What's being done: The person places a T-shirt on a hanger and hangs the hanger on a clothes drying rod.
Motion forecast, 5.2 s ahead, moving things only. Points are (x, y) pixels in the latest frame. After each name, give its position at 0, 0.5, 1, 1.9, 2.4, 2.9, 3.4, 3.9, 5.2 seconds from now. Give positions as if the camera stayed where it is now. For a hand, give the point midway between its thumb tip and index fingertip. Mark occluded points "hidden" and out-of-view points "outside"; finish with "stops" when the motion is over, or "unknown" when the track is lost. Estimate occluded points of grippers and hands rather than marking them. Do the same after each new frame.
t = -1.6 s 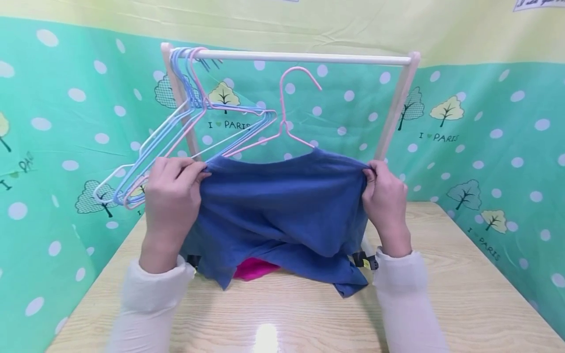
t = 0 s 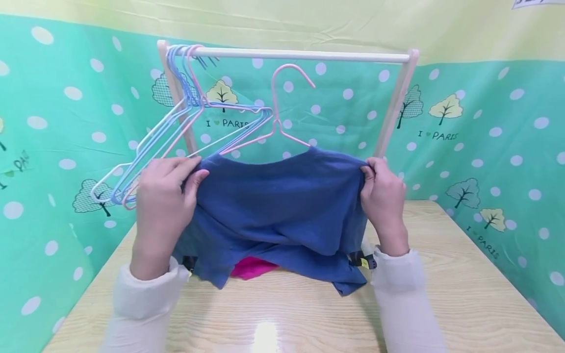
dark blue T-shirt: (277, 207) (279, 212) (278, 216) (278, 218) (277, 224) (276, 229) (274, 235) (273, 239) (278, 223)
pink wire hanger: (276, 128) (279, 142) (285, 148) (291, 150) (302, 160) (311, 174) (312, 184) (302, 190) (295, 128)
left hand: (196, 163) (199, 167) (201, 167) (211, 173) (224, 180) (236, 187) (245, 202) (239, 203) (148, 169)
right hand: (363, 164) (355, 167) (334, 175) (328, 175) (297, 183) (295, 178) (295, 184) (284, 194) (281, 133)

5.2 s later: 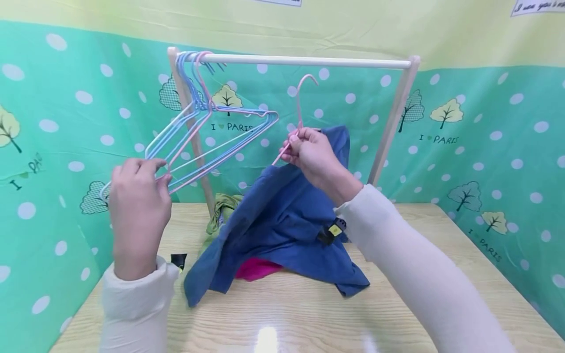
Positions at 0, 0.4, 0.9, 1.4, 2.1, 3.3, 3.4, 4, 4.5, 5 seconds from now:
dark blue T-shirt: (282, 224) (299, 217) (308, 220) (357, 210) (375, 210) (386, 220) (392, 211) stops
pink wire hanger: (299, 131) (316, 118) (350, 103) (382, 97) (402, 95) (406, 101) (397, 113) stops
pink wire hanger: (212, 110) (212, 110) (212, 110) (212, 110) (210, 110) (215, 105) (216, 102) (226, 110) (231, 122) (235, 140)
left hand: (158, 170) (155, 169) (154, 169) (151, 171) (161, 171) (167, 169) (165, 167) (164, 175) (165, 182) (162, 193)
right hand: (286, 136) (304, 125) (339, 112) (378, 107) (400, 111) (402, 118) (396, 119) (344, 154) (312, 189) (290, 206)

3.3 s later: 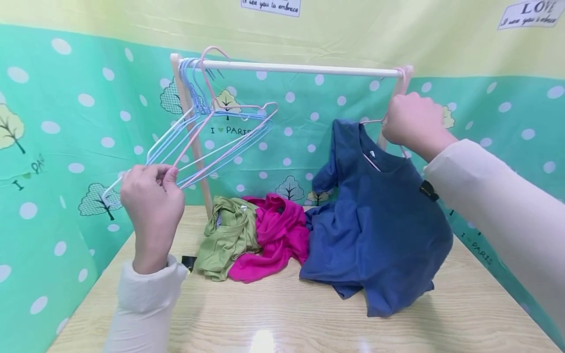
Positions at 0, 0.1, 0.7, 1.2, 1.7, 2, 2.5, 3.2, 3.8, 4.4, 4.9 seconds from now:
pink wire hanger: (395, 108) (386, 119) stops
pink wire hanger: (215, 109) (216, 106) (225, 114) (230, 125) (234, 143) (235, 149) (235, 152) (231, 151) (243, 163) (254, 162) (254, 151)
magenta T-shirt: (278, 238) (278, 238) (278, 238) (278, 238) (278, 238) (278, 238) (278, 238) (275, 233) (276, 230) (276, 229) (279, 225)
left hand: (168, 169) (166, 168) (165, 175) (165, 181) (162, 192) (161, 195) (162, 198) (154, 200) (162, 204) (182, 203) (181, 199)
right hand: (393, 124) (387, 125) (338, 157) (308, 191) (286, 208) (286, 201) (285, 210) (297, 194) (306, 182) (301, 182) (292, 171)

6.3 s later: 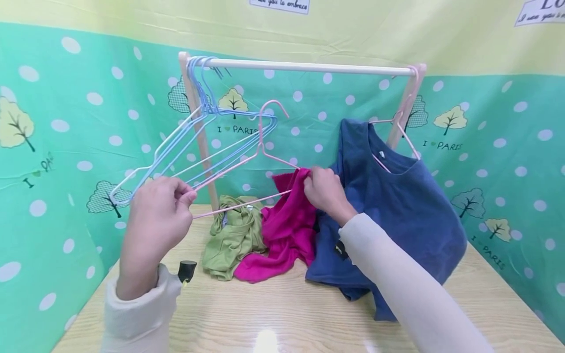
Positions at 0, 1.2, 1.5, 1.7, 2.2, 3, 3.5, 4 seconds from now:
pink wire hanger: (261, 152) (267, 155) (272, 155) (269, 152) (274, 154) (284, 150) (291, 156) (300, 160)
left hand: (187, 198) (187, 199) (195, 197) (192, 197) (197, 198) (213, 198) (216, 196) (244, 194)
right hand: (307, 181) (299, 174) (296, 168) (296, 171) (291, 170) (289, 157) (289, 162) (299, 165)

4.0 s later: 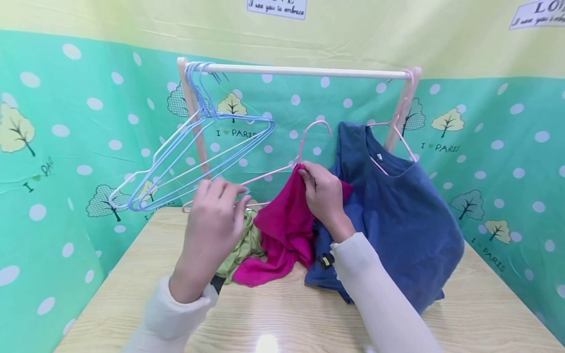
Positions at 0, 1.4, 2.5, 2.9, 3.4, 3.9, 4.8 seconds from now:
pink wire hanger: (298, 163) (311, 168) (324, 166) (326, 165) (327, 166) stops
magenta T-shirt: (287, 224) (295, 233) (286, 227) (277, 223) (269, 220) (270, 222) (271, 227)
left hand: (242, 196) (289, 230) (268, 214) (242, 195) (226, 188) (226, 196) (241, 206)
right hand: (297, 168) (307, 175) (321, 172) (323, 172) (325, 176) stops

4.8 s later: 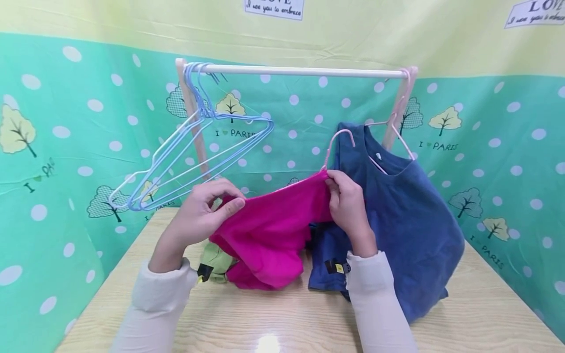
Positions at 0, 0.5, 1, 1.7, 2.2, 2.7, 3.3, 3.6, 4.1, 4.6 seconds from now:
pink wire hanger: (324, 169) (333, 165) (347, 160) (335, 163) (334, 163) (326, 166) (326, 165) (327, 164) (322, 166) (316, 168)
magenta T-shirt: (269, 226) (272, 218) (276, 205) (266, 217) (266, 215) (258, 219) (264, 219) (264, 218) (263, 223) (265, 228)
left hand: (240, 205) (227, 180) (224, 193) (207, 178) (216, 183) (201, 183) (217, 182) (218, 185) (222, 187) (229, 191)
right hand: (323, 176) (331, 174) (345, 169) (333, 171) (332, 172) (325, 172) (327, 174) (327, 173) (322, 174) (315, 176)

